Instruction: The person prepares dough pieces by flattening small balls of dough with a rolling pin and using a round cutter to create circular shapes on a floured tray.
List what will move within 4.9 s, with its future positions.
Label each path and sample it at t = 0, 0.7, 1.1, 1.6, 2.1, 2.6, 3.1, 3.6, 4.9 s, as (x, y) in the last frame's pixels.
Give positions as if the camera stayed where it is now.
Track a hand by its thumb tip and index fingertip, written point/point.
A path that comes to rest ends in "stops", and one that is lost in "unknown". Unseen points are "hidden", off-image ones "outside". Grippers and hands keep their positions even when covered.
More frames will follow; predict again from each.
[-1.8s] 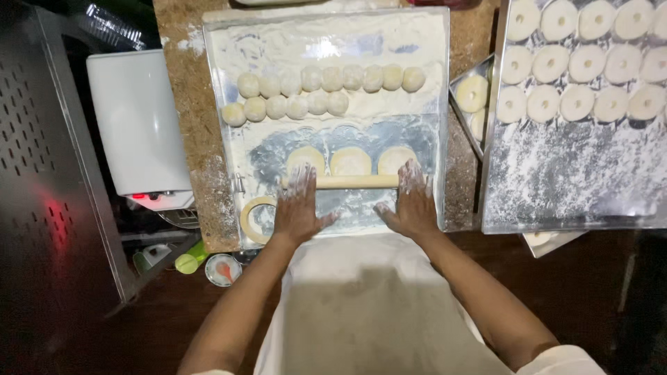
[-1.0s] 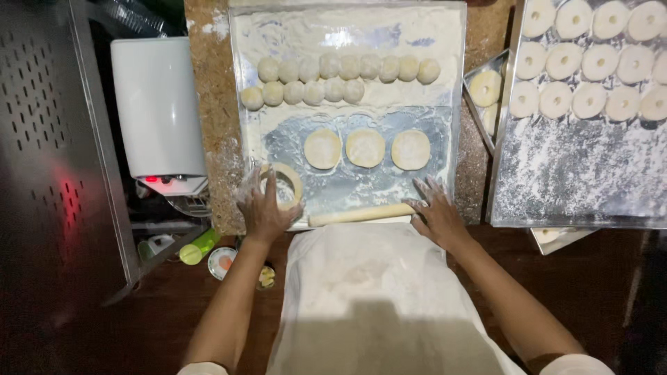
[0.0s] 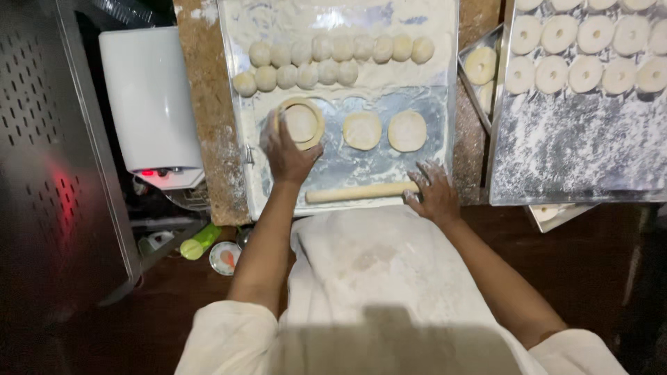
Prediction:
round ring cutter: (299, 123) (290, 123) (304, 148) (301, 141) (297, 131) (289, 137) (287, 114) (286, 114) (304, 114)
flat dough disc: (300, 124) (290, 121) (307, 148) (301, 143) (294, 132) (286, 135) (284, 112) (282, 112) (305, 117)
left hand: (322, 149)/(283, 115) (318, 145)/(270, 116) (329, 177)/(293, 135) (325, 168)/(287, 132) (322, 160)/(280, 128) (318, 159)/(270, 131) (319, 136)/(263, 108) (316, 134)/(266, 110) (329, 142)/(287, 108)
right hand: (406, 198)/(411, 179) (411, 194)/(414, 171) (405, 206)/(408, 183) (411, 199)/(414, 181) (413, 200)/(418, 175) (409, 205)/(418, 181) (409, 188)/(423, 164) (412, 188)/(418, 162) (411, 188)/(417, 166)

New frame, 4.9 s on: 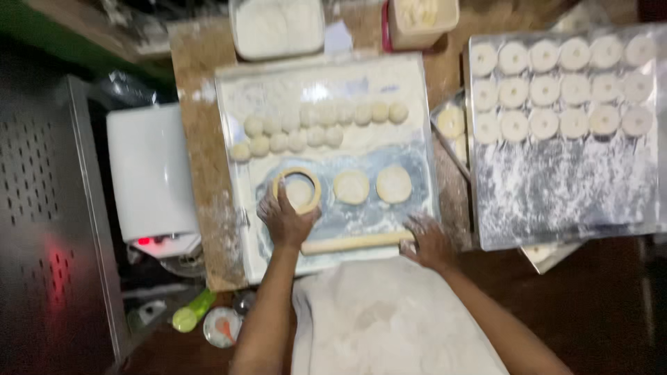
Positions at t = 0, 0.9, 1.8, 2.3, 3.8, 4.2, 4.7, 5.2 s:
round ring cutter: (297, 191) (285, 212) (355, 198) (356, 201) (337, 195) (344, 212) (340, 200) (357, 217)
flat dough disc: (298, 193) (281, 210) (287, 208) stops
flat dough disc: (350, 186) (350, 186) (362, 195) (367, 194) (351, 189) (360, 209) (370, 192) (395, 210)
left hand: (322, 213)/(282, 186) (313, 231)/(267, 210) (366, 227)/(354, 193) (366, 230)/(352, 194) (357, 219)/(328, 187) (357, 241)/(339, 205) (359, 223)/(329, 194) (374, 243)/(346, 213)
right hand: (403, 251)/(406, 229) (408, 267)/(414, 252) (399, 258)/(411, 248) (402, 268)/(413, 250) (405, 262)/(417, 245) (407, 281)/(413, 261) (403, 272)/(412, 249) (398, 278)/(411, 265)

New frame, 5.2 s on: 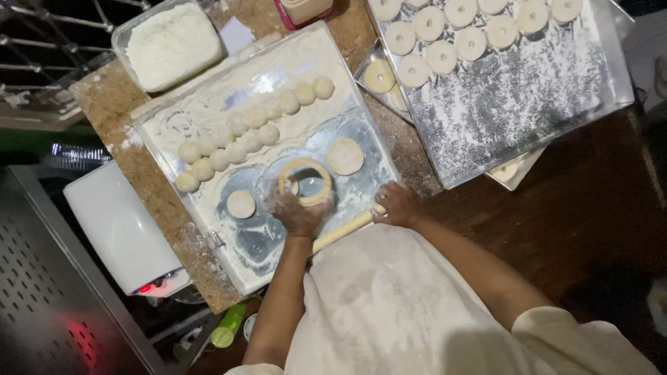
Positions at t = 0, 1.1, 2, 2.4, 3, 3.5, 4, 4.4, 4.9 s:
round ring cutter: (304, 183) (349, 157) (339, 155) (341, 164) (348, 163) (356, 149) (351, 150) (355, 178) (353, 141)
flat dough disc: (292, 185) (287, 152) stops
flat dough disc: (345, 156) (351, 152) (340, 150) (346, 164) (351, 160) (363, 148) (354, 148) (356, 178) (358, 140)
left hand: (330, 201)/(290, 185) (365, 185)/(347, 150) (358, 178)/(334, 150) (360, 187)/(337, 158) (366, 190)/(346, 155) (374, 179)/(356, 140) (369, 175)/(346, 143) (371, 206)/(350, 174) (368, 167)/(346, 136)
right hand: (371, 222)/(380, 206) (384, 209)/(393, 204) (372, 227)/(382, 205) (379, 231)/(388, 221) (381, 182)/(386, 170) (373, 212)/(382, 195) (378, 214)/(383, 206) (378, 179)/(384, 172) (382, 204)/(384, 198)

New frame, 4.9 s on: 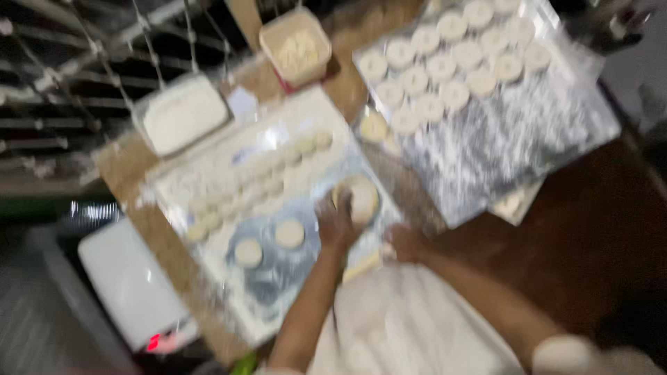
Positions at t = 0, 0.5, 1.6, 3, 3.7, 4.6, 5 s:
round ring cutter: (355, 200) (343, 216) (294, 237) (265, 312) (270, 307) stops
flat dough disc: (290, 233) (290, 233) (293, 248) (312, 213) stops
flat dough disc: (360, 200) (345, 214) (350, 196) stops
small metal piping tip: (228, 293) (228, 293) (228, 293) (228, 293) hidden hidden (235, 274)
left hand: (371, 224)/(348, 197) (366, 244)/(337, 222) (322, 258)/(285, 245) (284, 342)/(249, 319) (228, 297)/(221, 285) (225, 313)/(217, 315) (231, 274)/(240, 266)
right hand: (389, 259)/(390, 253) (384, 280)/(390, 260) (378, 267)/(388, 255) (358, 271)/(367, 270) (426, 325)/(427, 330) (463, 330)/(460, 335) (406, 250)/(406, 254)

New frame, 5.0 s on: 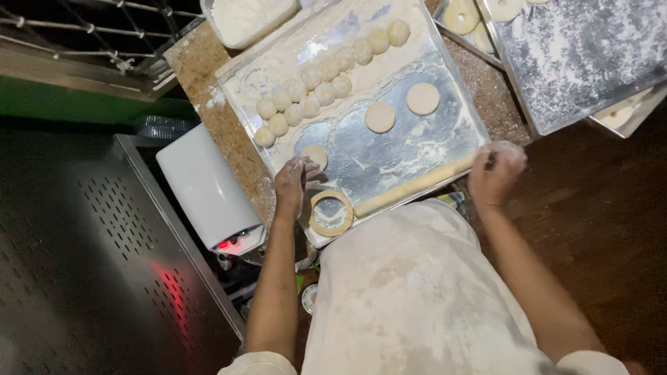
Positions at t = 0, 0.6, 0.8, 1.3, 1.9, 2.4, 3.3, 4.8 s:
flat dough disc: (422, 99) (422, 99) (422, 99) (422, 99) (422, 99) (422, 99) (422, 99) (443, 109)
small metal piping tip: (305, 167) (313, 162) (315, 161) (313, 163) (385, 118) (392, 114) (447, 92) hidden
left hand: (301, 169)/(308, 163) (306, 169)/(314, 166) (305, 168)/(314, 165) (302, 167)/(313, 169) (378, 121)/(385, 122) (384, 117)/(392, 119) (437, 94)/(444, 98) (391, 129)/(383, 126)
right hand: (486, 153)/(486, 157) (438, 170)/(442, 165) (439, 169)/(443, 165) (446, 152)/(454, 154) (449, 153)/(458, 158) (454, 149)/(460, 157) (456, 151)/(461, 153) (461, 114)/(450, 104)

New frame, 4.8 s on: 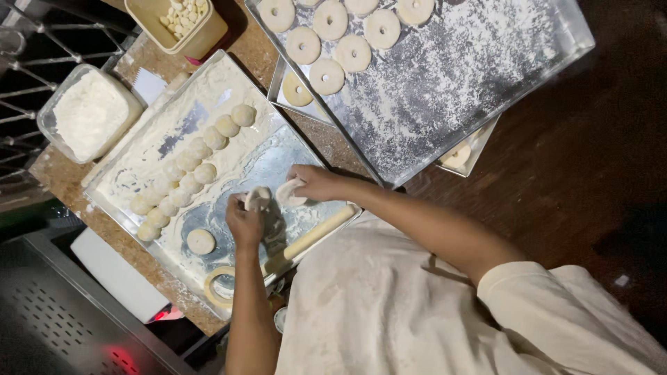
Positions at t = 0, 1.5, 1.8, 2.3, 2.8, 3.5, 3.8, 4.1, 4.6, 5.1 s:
flat dough disc: (257, 198) (306, 177) (378, 118) (380, 89) (380, 89) (365, 92) (367, 92) (364, 97) (354, 101) (354, 101)
flat dough disc: (290, 192) (341, 110) (346, 107) (337, 108) (342, 113) (348, 111) stops
left hand: (259, 207)/(249, 207) (295, 185)/(293, 165) (294, 185)/(289, 163) (290, 200)/(282, 182) (287, 204)/(280, 186) (270, 212)/(263, 195) (219, 238)/(211, 228) (195, 256)/(174, 253) (210, 252)/(199, 249) (206, 246)/(204, 229)
right hand: (298, 202)/(291, 189) (358, 114)/(349, 107) (391, 102)/(375, 103) (351, 145)/(339, 123) (362, 134)/(341, 123) (370, 110)/(365, 87) (372, 114)/(372, 87) (373, 126)/(378, 94) (285, 213)/(274, 194) (247, 215)/(246, 209)

